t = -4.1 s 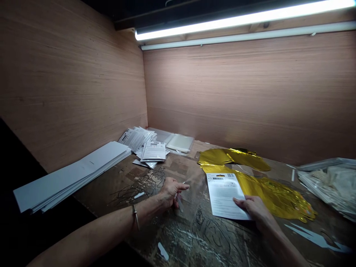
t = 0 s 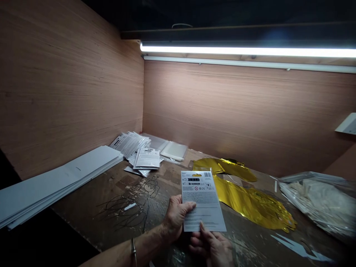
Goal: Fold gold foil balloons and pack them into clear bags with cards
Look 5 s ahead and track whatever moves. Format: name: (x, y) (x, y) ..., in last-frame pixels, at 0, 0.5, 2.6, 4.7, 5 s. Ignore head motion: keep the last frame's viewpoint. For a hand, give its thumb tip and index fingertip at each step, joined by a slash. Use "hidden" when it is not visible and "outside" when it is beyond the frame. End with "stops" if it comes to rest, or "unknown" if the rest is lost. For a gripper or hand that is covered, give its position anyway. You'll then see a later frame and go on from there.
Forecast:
folded printed white card: (202, 200) (196, 200) (188, 197) stops
clear plastic bag: (202, 200) (196, 202) (189, 202) stops
thin white straw: hidden hidden (305, 230) outside (232, 262)
left hand: (197, 203)/(198, 200) (194, 197)/(196, 198) (193, 223)/(196, 208) outside (217, 259)/(219, 256)
right hand: (199, 222)/(200, 232) (200, 225)/(194, 214) (312, 238)/(317, 245) unknown

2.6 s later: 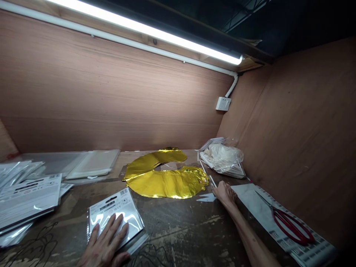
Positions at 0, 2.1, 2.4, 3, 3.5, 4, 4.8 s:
folded printed white card: (115, 219) (115, 219) (115, 219) (116, 221) (115, 214) (116, 220) (120, 224)
clear plastic bag: (116, 222) (116, 222) (116, 222) (117, 228) (117, 219) (118, 224) (121, 230)
thin white straw: (212, 182) outside outside (152, 253) (143, 235) (135, 230) hidden
left hand: (125, 252)/(130, 227) outside outside (114, 261)/(112, 235) (110, 242)/(111, 239) (109, 254)/(113, 249) (127, 238)/(127, 214)

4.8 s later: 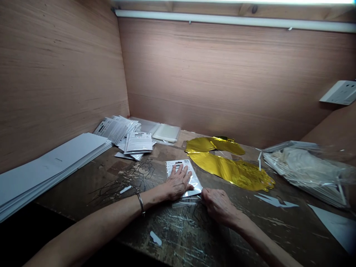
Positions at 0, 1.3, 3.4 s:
folded printed white card: (184, 178) (185, 180) (142, 140)
clear plastic bag: (184, 182) (186, 184) (142, 141)
left hand: (193, 187)/(191, 174) (195, 191)/(194, 177) (134, 140)/(141, 139)

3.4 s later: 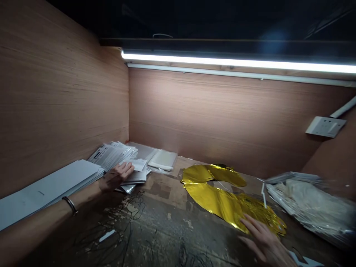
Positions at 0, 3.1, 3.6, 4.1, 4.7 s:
folded printed white card: (135, 171) (128, 167) stops
clear plastic bag: (135, 171) (128, 167) stops
gold foil balloon: (225, 202) (183, 232) (178, 256) (179, 251) (176, 221)
left hand: (127, 170)/(134, 169) (146, 207)/(146, 199) outside (126, 263)/outside (133, 216)/(136, 210)
right hand: (232, 226)/(230, 211) (227, 242)/(215, 225) unknown

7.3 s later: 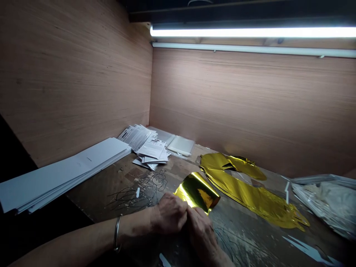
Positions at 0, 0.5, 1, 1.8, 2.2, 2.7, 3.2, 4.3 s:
gold foil balloon: (196, 194) (198, 190) (203, 189) (202, 194) (199, 200) (201, 201) (206, 204) (206, 198)
left hand: (186, 210)/(183, 211) (199, 193)/(204, 194) (197, 191)/(202, 177) (197, 198)/(205, 200) (191, 201)/(205, 208) (186, 205)/(201, 201) (189, 219)/(210, 210) (196, 212)/(205, 208)
right hand: (189, 217)/(183, 213) (200, 203)/(194, 195) unknown

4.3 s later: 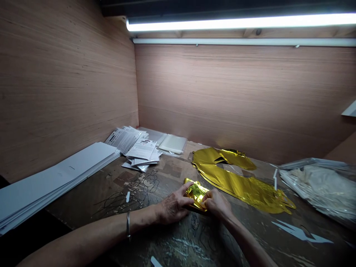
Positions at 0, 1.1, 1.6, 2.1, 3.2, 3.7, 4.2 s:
gold foil balloon: (197, 195) hidden (205, 196) (205, 197) (213, 218) (210, 219) hidden
long white card with hang holes: (57, 175) (55, 175) (162, 198) (159, 189) (188, 194) (192, 194) (209, 211)
long white card with hang holes: hidden hidden (163, 200) (159, 192) (118, 190) stops
left hand: (188, 211)/(196, 205) (78, 185)/(70, 171) (151, 203)/(160, 193) (150, 200)/(157, 190) (180, 191)/(187, 181) (187, 180)/(190, 177) (211, 243)/(213, 208)

